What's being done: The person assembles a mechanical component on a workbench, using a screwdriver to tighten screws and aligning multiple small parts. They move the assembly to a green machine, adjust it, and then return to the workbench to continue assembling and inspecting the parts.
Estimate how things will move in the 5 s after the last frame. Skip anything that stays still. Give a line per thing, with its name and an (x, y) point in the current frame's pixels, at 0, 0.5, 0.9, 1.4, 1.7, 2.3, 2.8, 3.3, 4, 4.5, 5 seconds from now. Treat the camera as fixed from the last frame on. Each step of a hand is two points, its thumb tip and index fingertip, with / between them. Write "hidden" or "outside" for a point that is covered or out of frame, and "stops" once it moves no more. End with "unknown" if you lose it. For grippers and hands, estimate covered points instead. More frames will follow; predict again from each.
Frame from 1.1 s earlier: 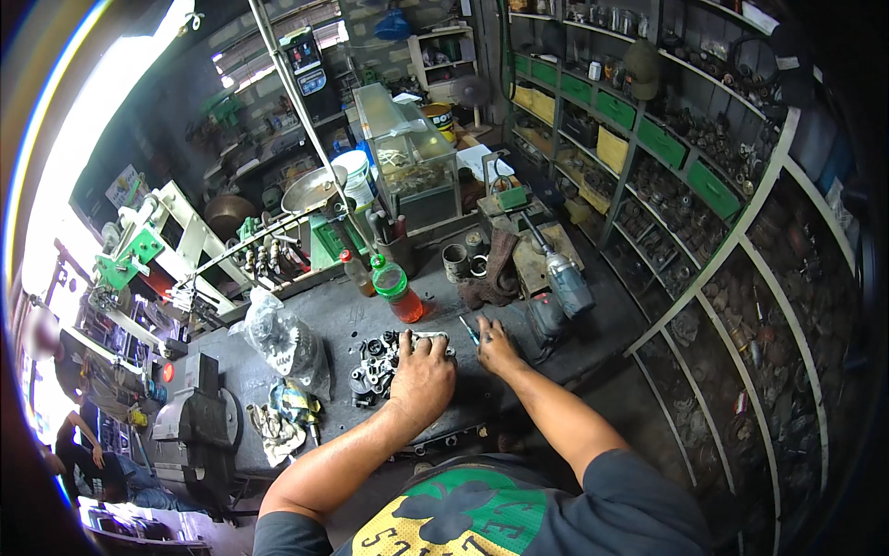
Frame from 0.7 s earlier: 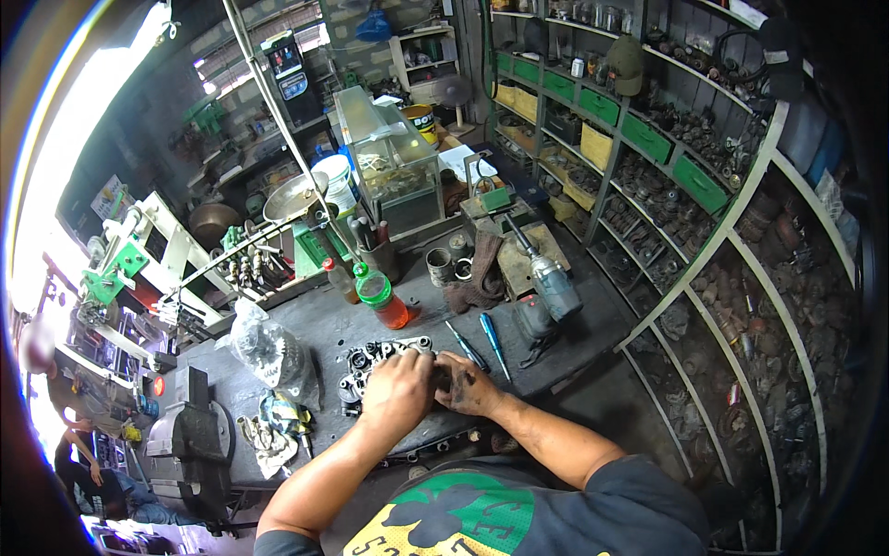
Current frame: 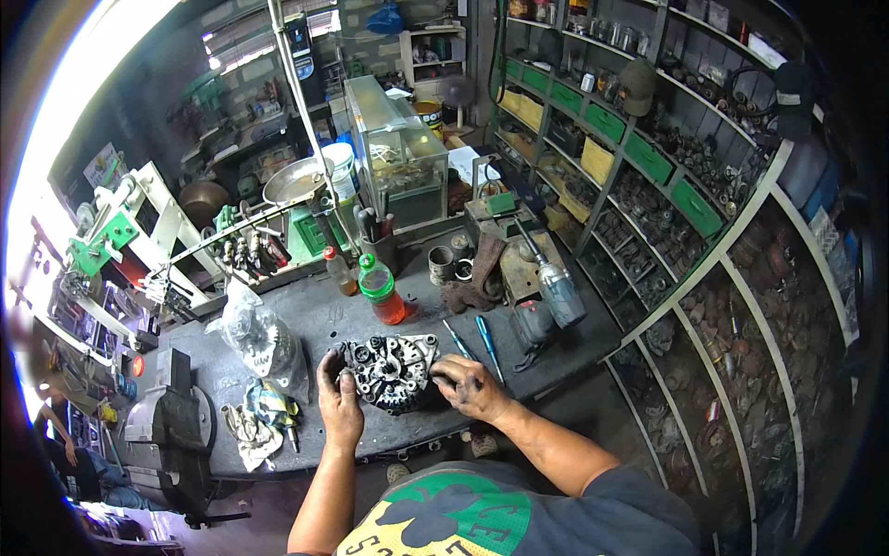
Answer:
left hand: (346, 373)/(334, 353) (338, 446)/(322, 437) (345, 477)/(325, 468) (353, 524)/(330, 522) (356, 535)/(334, 538) (361, 521)/(340, 524) (364, 526)/(342, 530) (361, 523)/(338, 525) (362, 520)/(340, 522) unknown
right hand: (437, 382)/(435, 371) (440, 380)/(437, 369) (447, 374)/(445, 365) (455, 367)/(448, 362) (457, 367)/(454, 360) stops

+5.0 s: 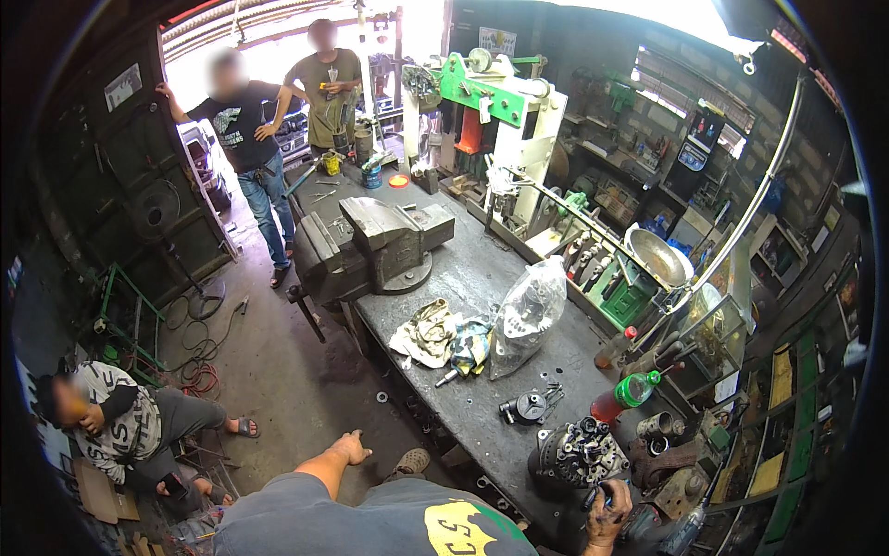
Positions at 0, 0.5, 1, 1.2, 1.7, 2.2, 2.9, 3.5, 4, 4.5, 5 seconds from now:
long thin metal bolt: hidden hidden hidden hidden (612, 473) (550, 442) hidden hidden (565, 409) (582, 416) (582, 416)
right hand: (601, 492)/(606, 486) (600, 492)/(608, 485) (603, 491)/(609, 485) (607, 489)/(612, 483) (621, 475)/(630, 474) (530, 469)/(549, 451) (559, 520)/(568, 516) (537, 523)/(548, 512) (548, 523)/(568, 515) (549, 497)/(575, 458) (547, 497)/(566, 462)

